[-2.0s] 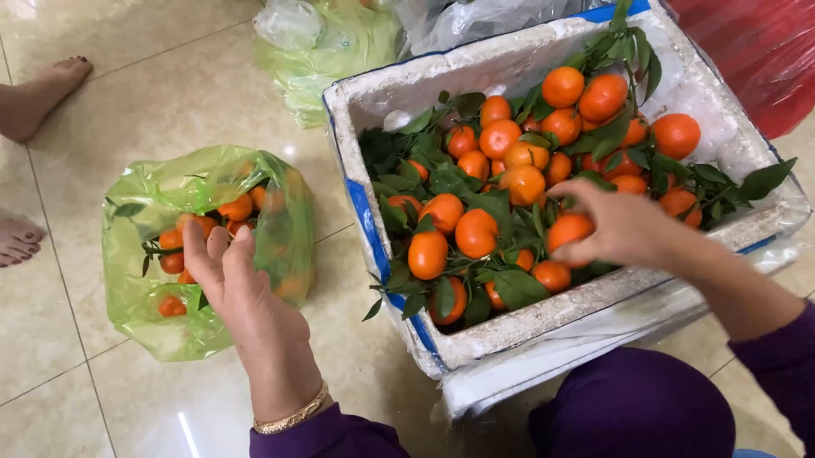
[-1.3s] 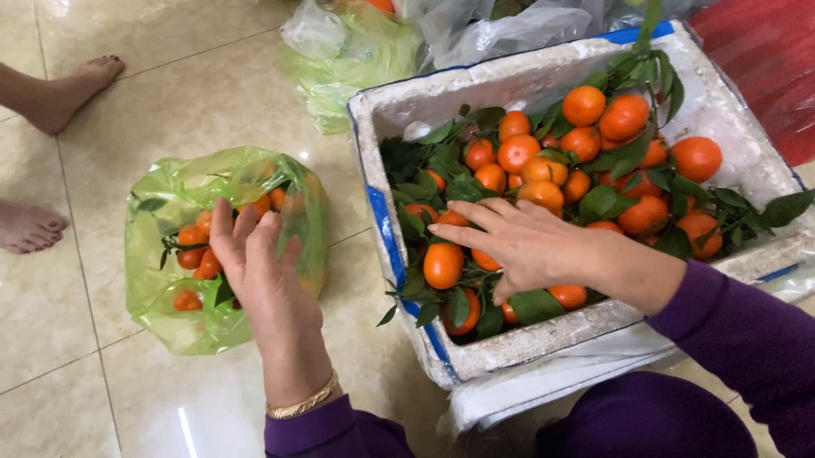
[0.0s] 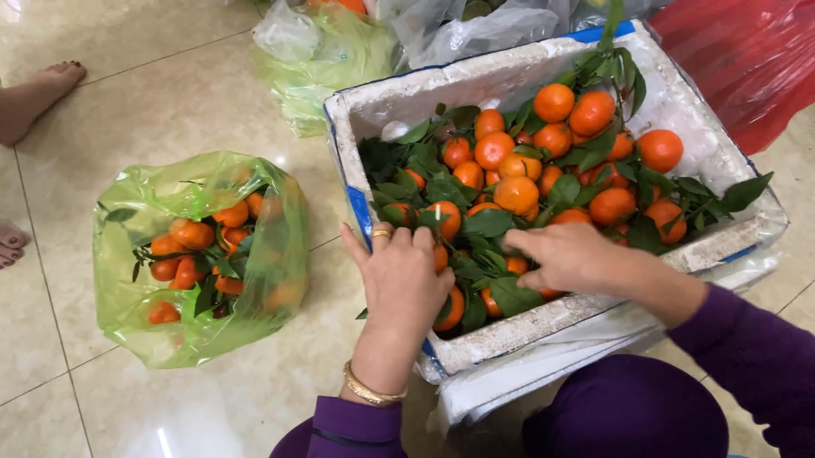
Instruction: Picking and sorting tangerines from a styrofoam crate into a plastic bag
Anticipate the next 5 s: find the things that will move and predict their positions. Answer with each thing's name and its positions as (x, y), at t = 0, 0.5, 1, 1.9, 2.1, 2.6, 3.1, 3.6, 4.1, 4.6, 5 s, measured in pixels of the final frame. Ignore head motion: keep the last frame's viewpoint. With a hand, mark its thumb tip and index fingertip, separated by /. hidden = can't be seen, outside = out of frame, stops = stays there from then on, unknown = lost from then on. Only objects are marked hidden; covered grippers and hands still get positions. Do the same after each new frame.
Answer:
tangerine with leafy sprig: (442, 219) (438, 218) (426, 204) (710, 146) (694, 157) (585, 140) (628, 147) (632, 130) (385, 200) (189, 258) (162, 248)
left hand: (454, 265)/(422, 247) (448, 227)/(420, 201) (420, 219)/(388, 187) (594, 226)/(579, 218) (608, 225)/(579, 170) (490, 157)/(544, 149) (541, 147)/(577, 136) (598, 188)/(517, 91) (385, 222)/(368, 162) (187, 252)/(191, 242) (178, 267)/(194, 251)
right hand: (525, 283)/(510, 248) (507, 236)/(484, 154) (448, 241)/(416, 194) (725, 139)/(678, 123) (713, 139)/(657, 140) (727, 153)/(653, 161) (739, 91)/(761, 42) (740, 107)/(751, 63) (632, 138)/(621, 112) unknown

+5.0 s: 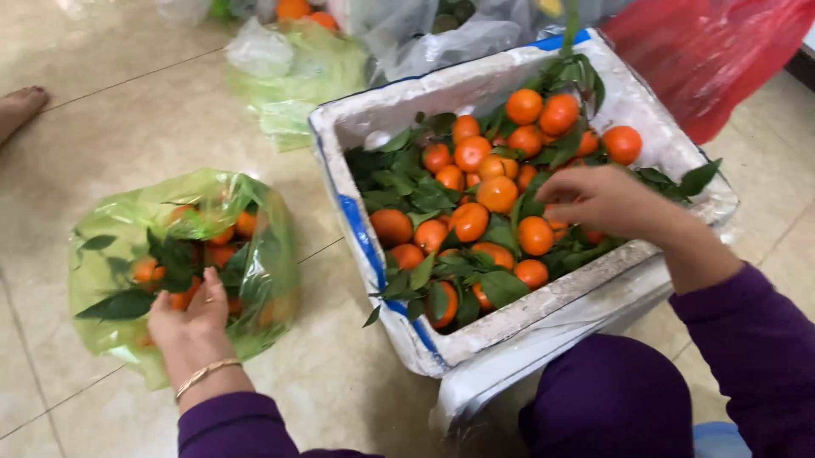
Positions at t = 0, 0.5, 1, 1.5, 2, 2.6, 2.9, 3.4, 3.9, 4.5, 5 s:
tangerine with bare stem: (535, 234) (574, 199) (513, 204) (370, 191) (323, 198) (335, 202) (331, 204) (332, 203) (325, 204) (331, 206) (337, 207)
leafy branch with two tangerines: (492, 256) (492, 256) (492, 256) (492, 256) (492, 256) (492, 256) (492, 256) (492, 256) (499, 262) (563, 218) (572, 78)
tangerine: (530, 274) (530, 274) (530, 274) (530, 274) (530, 274) (527, 273) (538, 252) (556, 186) (535, 189) hidden hidden
left hand: (162, 290)/(178, 272) (149, 257)/(153, 246) (465, 236)/(450, 198) (335, 207)/(375, 185) (285, 204)/(318, 187) (297, 204)/(330, 195) (296, 206)/(327, 194) (300, 205)/(327, 190) (289, 201)/(325, 197) (300, 205)/(328, 185) (307, 205)/(339, 186)
right hand: (554, 219)/(539, 201) (590, 209)/(561, 185) (538, 172)/(503, 211) (526, 219)/(513, 208) (521, 276)/(475, 251) (531, 294)/(523, 264) (552, 265)/(534, 235) (574, 213)/(552, 167) (522, 262)/(476, 244) (611, 225)/(551, 185) (610, 104)/(568, 41)

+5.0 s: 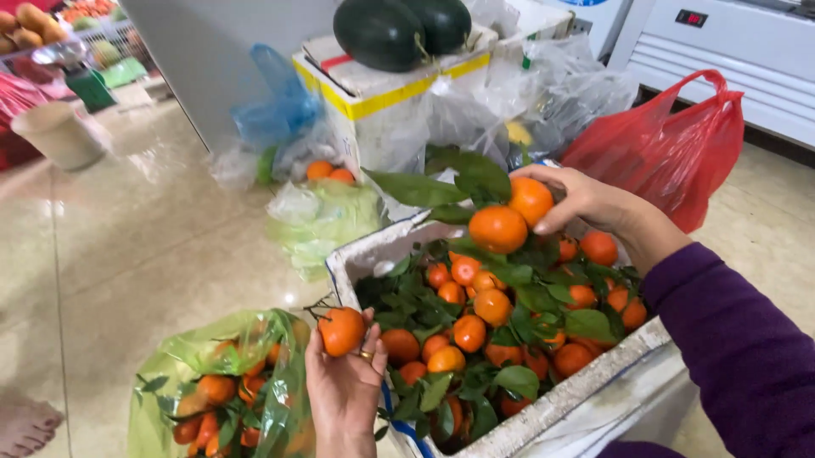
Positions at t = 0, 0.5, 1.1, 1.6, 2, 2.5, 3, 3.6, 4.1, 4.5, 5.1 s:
tangerine with bare stem: (341, 331) (369, 348) (418, 391) hidden hidden hidden hidden (378, 272) (396, 286) (391, 294) (381, 308)
leafy branch with two tangerines: (513, 215) (503, 121) (446, 298) (490, 262) (514, 269) (481, 322) (471, 320) (470, 302) (470, 262) (464, 264) (459, 324)
left hand: (315, 332)/(344, 313) (320, 329)/(354, 319) (442, 353)/(456, 328) (440, 314)/(437, 302) (418, 281)/(421, 270) (420, 262)/(422, 267) (411, 240)/(412, 244) (428, 249)/(427, 250) (437, 248)/(437, 244) (414, 259)/(416, 226) (412, 283)/(429, 270)
right hand: (548, 231)/(508, 187) (538, 141)/(501, 115) (494, 293)/(441, 231) (534, 264)/(482, 224) (606, 249)/(601, 240) (467, 287)/(444, 275) (455, 292)/(438, 285) (438, 262)/(430, 271) (434, 238)/(430, 247) (455, 215)/(445, 211) (465, 326)/(456, 297)

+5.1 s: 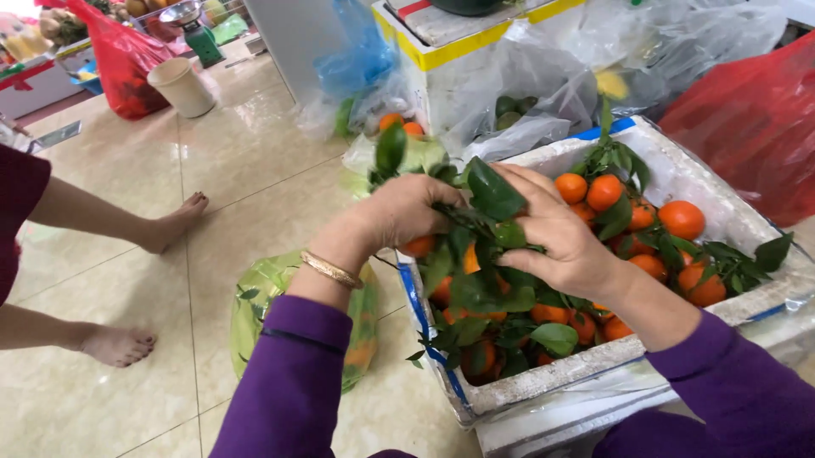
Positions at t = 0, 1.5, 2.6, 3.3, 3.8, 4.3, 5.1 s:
tangerine with bare stem: (416, 243) (521, 382) (373, 352) (248, 330) (289, 325) (282, 320) (282, 320)
leafy branch with two tangerines: (474, 252) (536, 296) (360, 293) (207, 309) (275, 300) (297, 316) (297, 316)
left hand: (446, 223)/(465, 212) (539, 330)/(550, 289) (395, 311)/(389, 268) (237, 301)/(242, 289) (291, 295)/(271, 298) (260, 310)/(237, 316) (303, 272)/(256, 270)
right hand: (487, 262)/(482, 234) (593, 303)/(568, 292) (441, 228)/(412, 162) (537, 223)/(514, 188) (557, 247)/(540, 222) (531, 303)/(504, 277) (560, 264)/(558, 258)

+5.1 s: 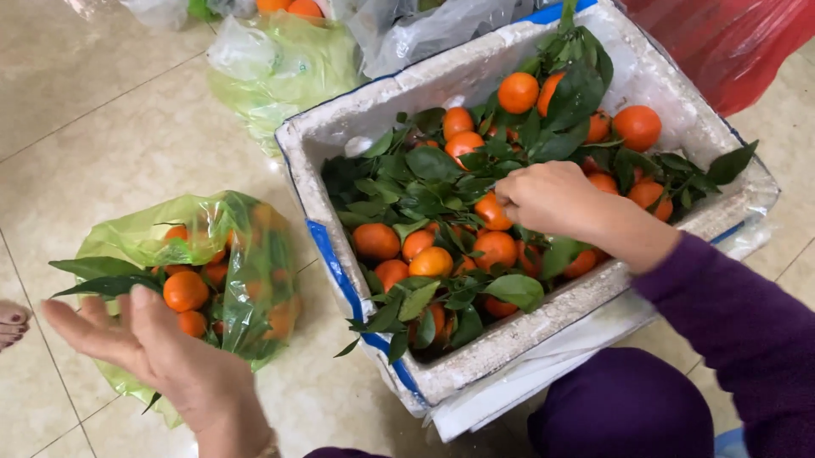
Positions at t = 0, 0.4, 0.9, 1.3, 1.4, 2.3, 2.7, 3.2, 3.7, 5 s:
large tangerine with small leaves: (494, 251) (494, 251) (487, 251) (546, 179) (542, 180) (360, 288) (358, 282) (367, 279) (346, 278) (352, 272)
left hand: (144, 295)/(51, 308) (248, 276)/(177, 267) (233, 275)/(179, 263) (256, 294)/(220, 262) (272, 292)/(240, 256) (381, 306)/(342, 253) (388, 309)/(326, 246) (405, 301)/(338, 253) (393, 294)/(307, 253) (390, 288)/(322, 239)
right hand: (514, 212)/(510, 203) (498, 226)/(494, 187) (510, 253)/(486, 235) (584, 169)/(537, 145) (580, 167)/(532, 148) (459, 241)/(449, 240) (443, 252)/(436, 240) (425, 237)/(424, 228) (413, 240)/(398, 225) (420, 233)/(412, 225)

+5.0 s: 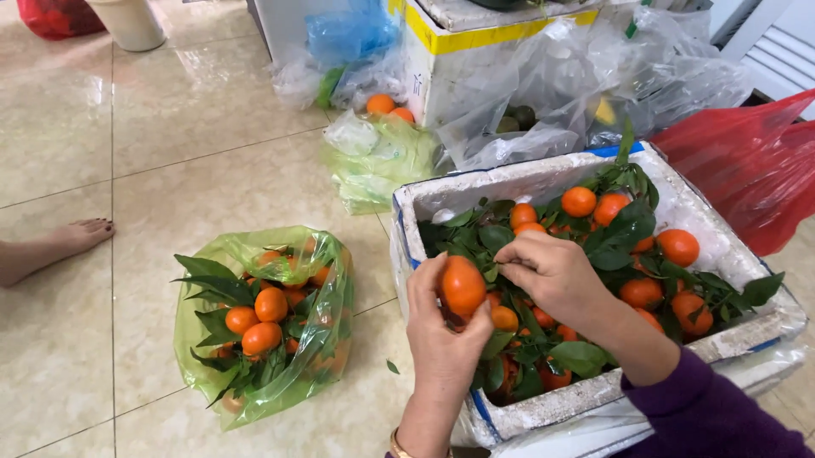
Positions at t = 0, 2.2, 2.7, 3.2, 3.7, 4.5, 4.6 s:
tangerine with large leaves: (502, 362) (502, 362) (502, 362) (502, 362) (522, 318) (485, 273) (473, 274)
left hand: (486, 307)/(446, 256) (341, 271)/(329, 264) (343, 261)/(333, 240) (353, 259)/(344, 238) (360, 258)/(347, 240) (455, 263)/(480, 253) (447, 261)/(485, 258)

